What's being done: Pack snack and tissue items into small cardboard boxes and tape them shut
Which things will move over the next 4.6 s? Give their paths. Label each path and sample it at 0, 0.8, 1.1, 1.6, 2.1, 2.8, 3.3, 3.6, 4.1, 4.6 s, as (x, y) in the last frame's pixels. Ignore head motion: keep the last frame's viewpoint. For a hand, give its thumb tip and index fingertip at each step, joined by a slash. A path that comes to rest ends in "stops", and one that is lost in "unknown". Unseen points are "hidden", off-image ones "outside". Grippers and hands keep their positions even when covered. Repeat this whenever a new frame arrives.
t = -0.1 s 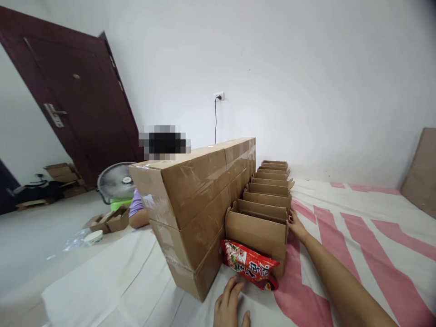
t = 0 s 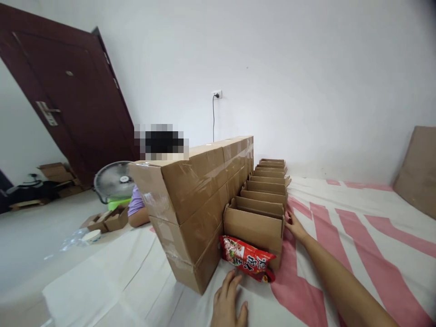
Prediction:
left hand: (238, 303)/(240, 277) outside/(256, 296) outside outside outside (255, 283)/(244, 243) (258, 274)/(245, 246) (253, 269)/(246, 247) (248, 265)/(236, 248) (248, 265)/(237, 248)
right hand: (279, 217)/(284, 208) outside/(286, 294) outside/(286, 296) outside/(284, 297) outside/(283, 297) (277, 263)/(285, 232) unknown

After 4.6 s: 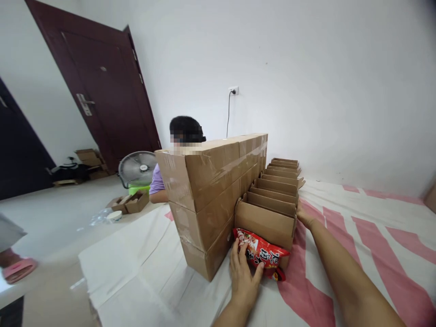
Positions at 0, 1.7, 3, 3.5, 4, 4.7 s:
red snack packet: (260, 253) (260, 255) (266, 263) (265, 264) (265, 265) (265, 273)
open small cardboard box: (266, 224) (265, 222) (274, 229) (271, 227) (271, 227) (270, 233)
left hand: (256, 261)/(246, 242) (255, 261)/(247, 242) (263, 267)/(242, 238) (261, 265)/(241, 237) (261, 263)/(246, 240) (254, 262)/(239, 242)

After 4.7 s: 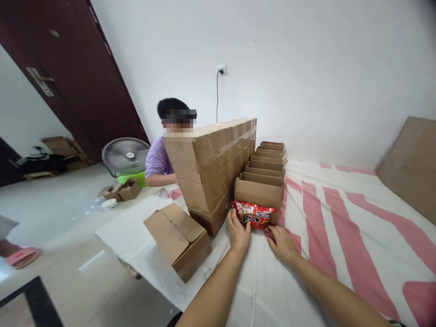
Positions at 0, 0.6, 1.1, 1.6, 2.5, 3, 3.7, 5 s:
red snack packet: (254, 215) (244, 234) stops
small cardboard box with taped flaps: (178, 240) (178, 240) (206, 265) (270, 285) (289, 300) (291, 306) (287, 297) (288, 293)
green utility knife: hidden hidden outside outside (298, 267) (265, 256) (318, 255) outside
left hand: (246, 221)/(235, 209) (179, 207)/(179, 202) (191, 238)/(188, 232) (242, 257)/(245, 239) (249, 279)/(256, 253) (251, 276)/(260, 254) (252, 274)/(259, 254) (251, 272)/(258, 255)
right hand: (270, 237)/(266, 228) (269, 236)/(266, 228) (269, 237)/(267, 227) (336, 284)/(324, 272) (317, 273)/(296, 258) (278, 267)/(256, 254) (296, 278)/(289, 271) outside/(363, 310)

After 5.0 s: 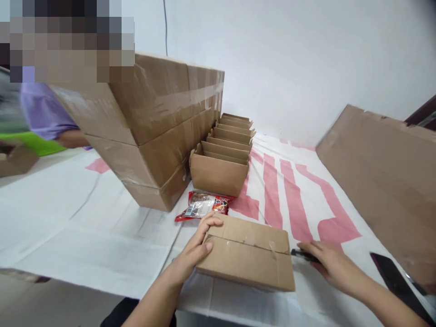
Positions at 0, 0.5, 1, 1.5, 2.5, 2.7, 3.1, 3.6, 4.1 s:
small cardboard box with taped flaps: (247, 252) (247, 252) (247, 252) (251, 254) (251, 268) (251, 269) (247, 268) (247, 266) (243, 263)
green utility knife: (309, 257) (306, 261) (319, 269) (324, 275) hidden hidden hidden hidden hidden
left hand: (211, 244)/(220, 225) (212, 243)/(220, 224) (212, 241)/(221, 223) (203, 245)/(212, 216) outside/(237, 298) outside/(219, 291) (195, 302)/(205, 284) (196, 324)/(204, 287) (191, 305)/(203, 278)
right hand: (315, 259)/(297, 247) (293, 258)/(287, 243) (315, 268)/(308, 269) unknown

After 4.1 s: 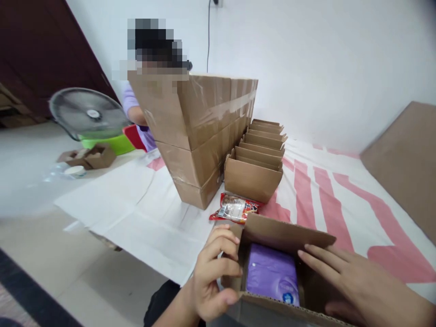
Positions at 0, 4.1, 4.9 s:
red snack packet: (236, 209) (259, 200) (307, 226)
purple tissue pack: (272, 275) (355, 287) (313, 175)
left hand: (238, 305)/(243, 281) (254, 192)/(256, 187) (301, 158)/(289, 150)
right hand: (330, 293)/(298, 256) (359, 292)/(353, 255) (326, 167)/(310, 159)

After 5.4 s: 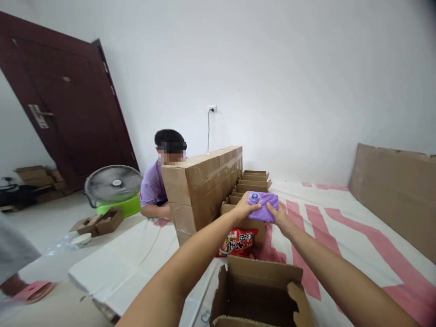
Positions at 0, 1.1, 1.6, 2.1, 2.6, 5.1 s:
small cardboard box with taped flaps: (259, 295) (259, 295) (233, 278) (226, 256) stops
purple tissue pack: (262, 206) hidden hidden (272, 312) (238, 319) (212, 293)
open small cardboard box: (235, 209) (235, 209) (235, 209) (235, 209) (235, 209) (245, 207)
left hand: (263, 206)/(256, 196) outside/(214, 258) (213, 302)/(212, 279) (211, 272)/(202, 258) outside/(221, 289) (202, 281)/(200, 266)

